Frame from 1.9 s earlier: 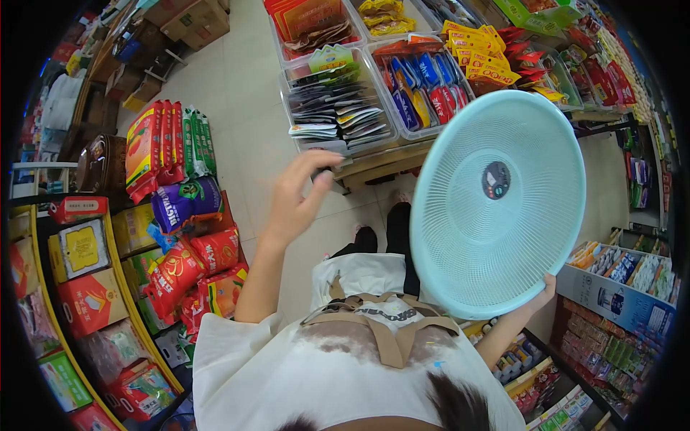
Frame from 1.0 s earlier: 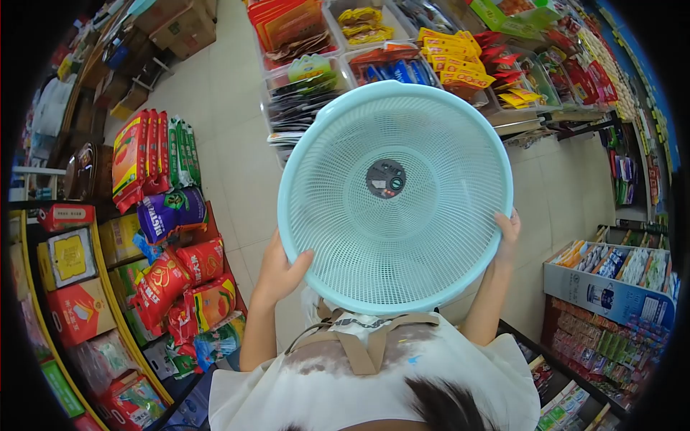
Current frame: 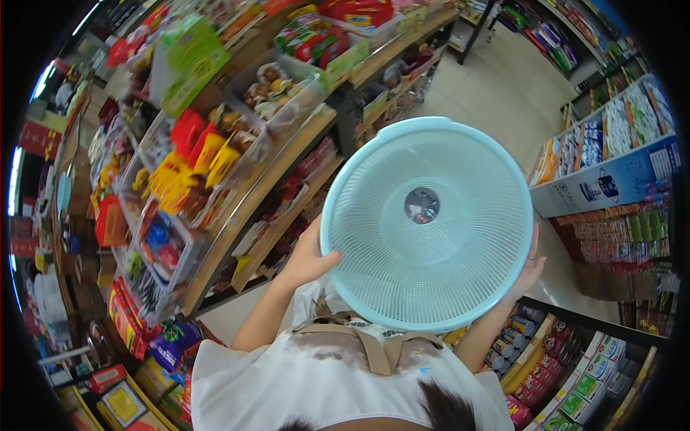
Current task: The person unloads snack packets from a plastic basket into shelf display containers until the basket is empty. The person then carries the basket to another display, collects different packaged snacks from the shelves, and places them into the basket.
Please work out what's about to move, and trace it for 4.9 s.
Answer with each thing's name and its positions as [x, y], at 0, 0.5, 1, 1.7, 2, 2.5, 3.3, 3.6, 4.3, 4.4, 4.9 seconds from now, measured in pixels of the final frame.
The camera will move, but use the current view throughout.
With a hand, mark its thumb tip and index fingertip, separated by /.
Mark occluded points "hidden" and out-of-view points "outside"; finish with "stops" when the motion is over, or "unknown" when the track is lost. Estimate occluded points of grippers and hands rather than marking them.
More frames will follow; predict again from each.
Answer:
light blue plastic basket: [427, 222] [465, 104] [498, 53] [511, 17] [507, 1] outside outside outside outside stops
left hand: [336, 254]/[338, 215] [394, 112]/[390, 102] [457, 50]/[450, 43] [492, 7]/[483, 3] outside outside outside outside outside outside outside
right hand: [541, 252]/[526, 226] [531, 103]/[529, 93] [551, 67]/[546, 65] [543, 33]/[541, 33] [523, 6]/[518, 4] outside outside outside outside stops

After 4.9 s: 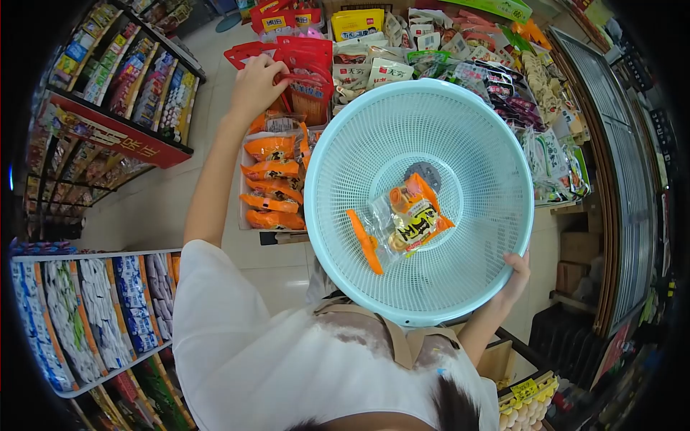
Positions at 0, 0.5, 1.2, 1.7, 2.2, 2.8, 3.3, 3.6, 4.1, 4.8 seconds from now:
orange and clear snack packet: [401, 223] [400, 222] [391, 240] [400, 237] [398, 224] [399, 224] [397, 223] [399, 224] [400, 226] [403, 233]
red packet of snack sticks: [307, 86] [372, 38] [405, 177] [437, 179] [435, 177] [434, 176] [433, 175] [436, 178] [447, 187] [450, 195]
long red and gold snack packet: [248, 59] [248, 59] [248, 59] [248, 59] [248, 59] [265, 80] [229, 28] [335, 80] [376, 154] [411, 168]
left hand: [285, 77]/[283, 68] outside [385, 205]/[418, 176] [437, 228]/[456, 187] [353, 72]/[360, 46] [249, 71]/[249, 59] [145, 35]/[144, 30] [236, 58]/[241, 41] [350, 183]/[387, 157] [380, 189]/[403, 167]
right hand: [507, 258]/[515, 222] [506, 256]/[515, 221] [504, 258]/[515, 223] [502, 260]/[515, 225] [500, 260]/[514, 227] [503, 259]/[513, 227] [503, 256]/[512, 225] [503, 258]/[514, 225] [502, 261]/[513, 225] [499, 271]/[515, 235]

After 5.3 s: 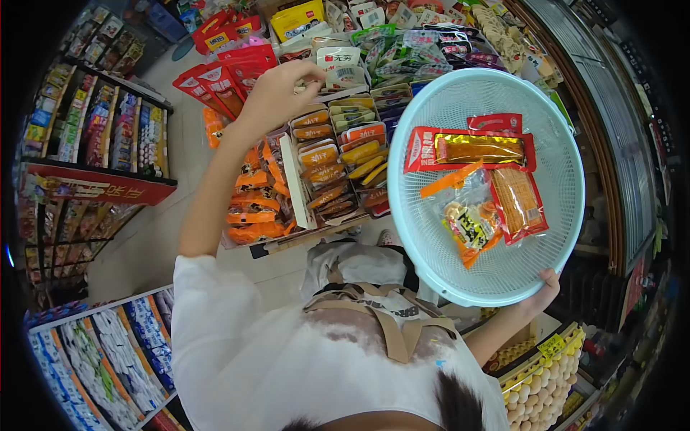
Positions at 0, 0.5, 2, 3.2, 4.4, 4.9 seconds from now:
light blue plastic basket: [486, 186] [473, 187] [458, 189] [508, 194] [495, 183] [493, 184]
orange and clear snack packet: [465, 213] [450, 212] [449, 225] [489, 225] stops
red packet of snack sticks: [511, 183] [499, 185] [488, 183] [530, 198] [522, 178] [519, 178]
long red and gold snack packet: [469, 150] [456, 150] [446, 148] [501, 157] [479, 149] [477, 153]
cream snack pouch: [305, 82] [306, 70] [435, 188] [469, 171] [458, 161] [455, 158]
green snack packet with checkered end: hidden hidden hidden [404, 67] [469, 190] [466, 192]
white pouch with orange food picture: hidden hidden hidden hidden [393, 21] [370, 15]
left hand: [314, 88]/[321, 79] [319, 91]/[316, 88] [389, 212]/[402, 207] [395, 83]/[391, 73] [461, 68]/[469, 64] [374, 14]/[368, 11]
right hand: [541, 274]/[549, 243] [531, 269]/[540, 241] [524, 265]/[532, 239] [547, 279]/[557, 253] [553, 255]/[557, 232] [553, 255]/[558, 234]

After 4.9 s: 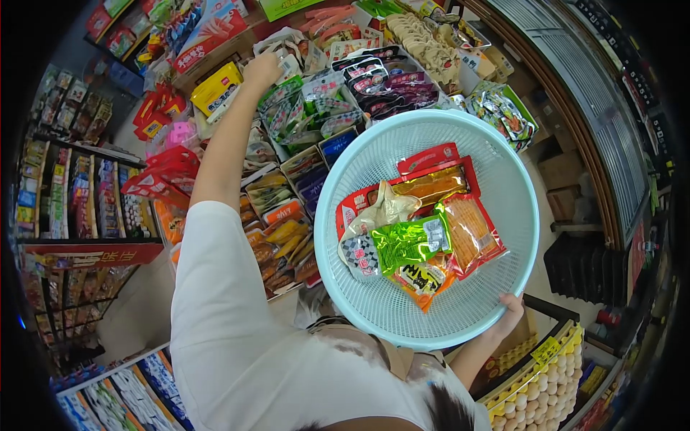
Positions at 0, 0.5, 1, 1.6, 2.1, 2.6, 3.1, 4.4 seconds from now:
light blue plastic basket: [427, 228] [423, 217] [426, 211] [421, 213] [424, 211] [419, 210] [416, 212] [414, 215]
red packet of snack sticks: [458, 215] [457, 204] [457, 197] [454, 199] [457, 199] [452, 198] [451, 202] [458, 220]
long red and gold snack packet: [412, 192] [407, 180] [407, 174] [405, 174] [403, 174] [409, 169] [412, 169] hidden
cream snack pouch: [375, 215] [375, 203] [375, 198] [370, 195] [372, 194] [351, 206] [345, 207] [342, 208]
green snack packet with checkered end: [397, 245] [393, 233] [384, 223] [381, 221] [383, 219] [348, 227] [343, 225] [340, 222]
white pouch with orange food picture: [275, 69] [324, 137] [398, 250] [396, 250] [398, 249] [389, 261] [384, 265] [381, 270]
white pouch with yellow food picture: hidden hidden hidden [226, 101] [346, 96] [392, 214] [388, 214] [386, 223]
slim cream snack packet: hidden hidden hidden hidden hidden hidden [252, 78] [430, 219]
left hand: [280, 66]/[275, 63] [250, 2]/[243, 3] [249, 115]/[253, 107] [225, 107]/[226, 105] [268, 122]/[266, 115] [263, 73]/[268, 64] [257, 87]/[248, 87] [410, 192]/[429, 182]
right hand: [502, 298]/[513, 266] [500, 292]/[508, 258] [502, 285]/[507, 251] [495, 289]/[505, 255] [497, 283]/[502, 250] [493, 285]/[501, 251] [488, 290]/[501, 258] [486, 289]/[499, 257]

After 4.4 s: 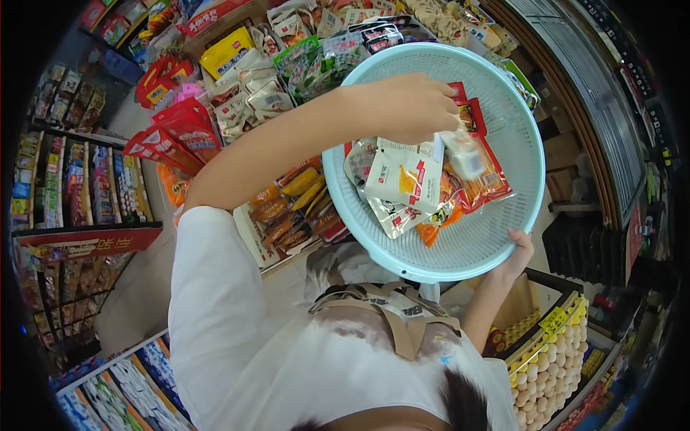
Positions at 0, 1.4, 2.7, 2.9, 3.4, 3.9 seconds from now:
light blue plastic basket: [433, 163] [435, 108] [444, 109] stops
orange and clear snack packet: [438, 223] [439, 164] [447, 167] stops
red packet of snack sticks: [477, 167] [462, 102] [465, 109] stops
cream snack pouch: [361, 156] [362, 103] [374, 104] [374, 104] [370, 106] [367, 107]
white pouch with orange food picture: [408, 211] [418, 145] [431, 146] stops
white pouch with yellow food picture: [406, 170] [397, 108] [409, 110] stops
slim cream snack packet: [461, 149] [464, 93] [469, 96] stops
left hand: [442, 123]/[458, 114] [330, 252]/[336, 244] [324, 341]/[322, 334] [320, 338]/[318, 331] [298, 254]/[295, 247] [289, 247]/[287, 244]
right hand: [510, 232]/[517, 205] [528, 169]/[527, 147] [511, 172]/[511, 156] stops

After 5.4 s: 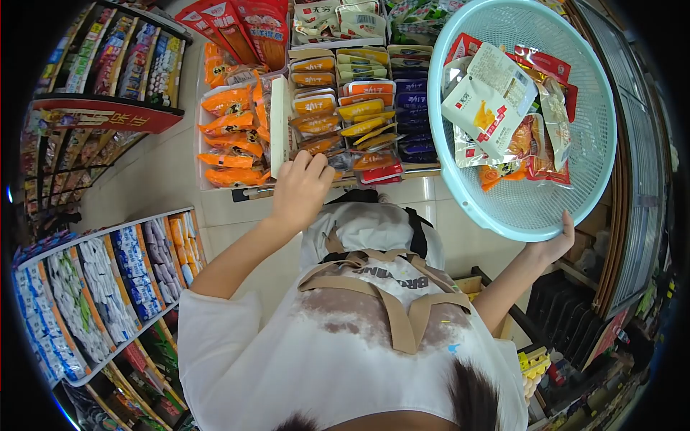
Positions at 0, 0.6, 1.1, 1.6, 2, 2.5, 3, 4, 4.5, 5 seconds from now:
light blue plastic basket: [522, 119] [520, 120] [520, 120] [515, 120] [515, 121] [517, 122] [515, 122] [513, 121] [510, 122] [535, 129]
orange and clear snack packet: [500, 172] [498, 172] [500, 171] [488, 168] [488, 175] [488, 178] [486, 178] [483, 179] [494, 183] [506, 186]
long red and gold snack packet: [521, 70] [519, 71] [520, 70] [522, 75] [519, 73] [518, 71] [518, 73] [518, 71] [517, 76] [542, 77]
cream snack pouch: [455, 73] [453, 74] [453, 73] [447, 73] [447, 75] [449, 77] [447, 76] [445, 76] [442, 74] [470, 72]
white pouch with orange food picture: [493, 144] [491, 146] [492, 145] [487, 144] [488, 146] [489, 149] [487, 149] [485, 149] [472, 142] [509, 154]
white pouch with yellow food picture: [488, 99] [487, 99] [488, 99] [482, 99] [482, 102] [484, 103] [483, 103] [480, 102] [477, 100] [505, 103]
slim cream snack packet: [554, 120] [554, 121] [555, 121] [552, 124] [551, 123] [550, 122] [550, 123] [548, 124] [547, 128] [574, 125]
small orange and silver sachet: [321, 157] [318, 156] [329, 137] [535, 191] [506, 193] [511, 192] [508, 193] [506, 193] [519, 205] [532, 217]
small red and silver sachet: [381, 172] [381, 172] [381, 172] [381, 172] [381, 172] [381, 172] [381, 172] [377, 191] [522, 181] [562, 195]
left hand: [324, 181]/[325, 175] [322, 182]/[325, 176] [301, 168]/[313, 161] [490, 220]/[507, 214] [461, 243]/[475, 241] [349, 211]/[354, 205] [372, 195]/[368, 185] [353, 203]/[353, 204] [463, 208]/[486, 204] [381, 195]/[398, 188]
right hand: [563, 211]/[564, 197] [562, 211]/[562, 198] [562, 211]/[562, 196] [560, 213]/[563, 197] [558, 212]/[560, 195] [558, 211]/[559, 197] [559, 212]/[559, 197] [557, 213]/[559, 198] [551, 218]/[561, 198] [578, 233]/[585, 210]

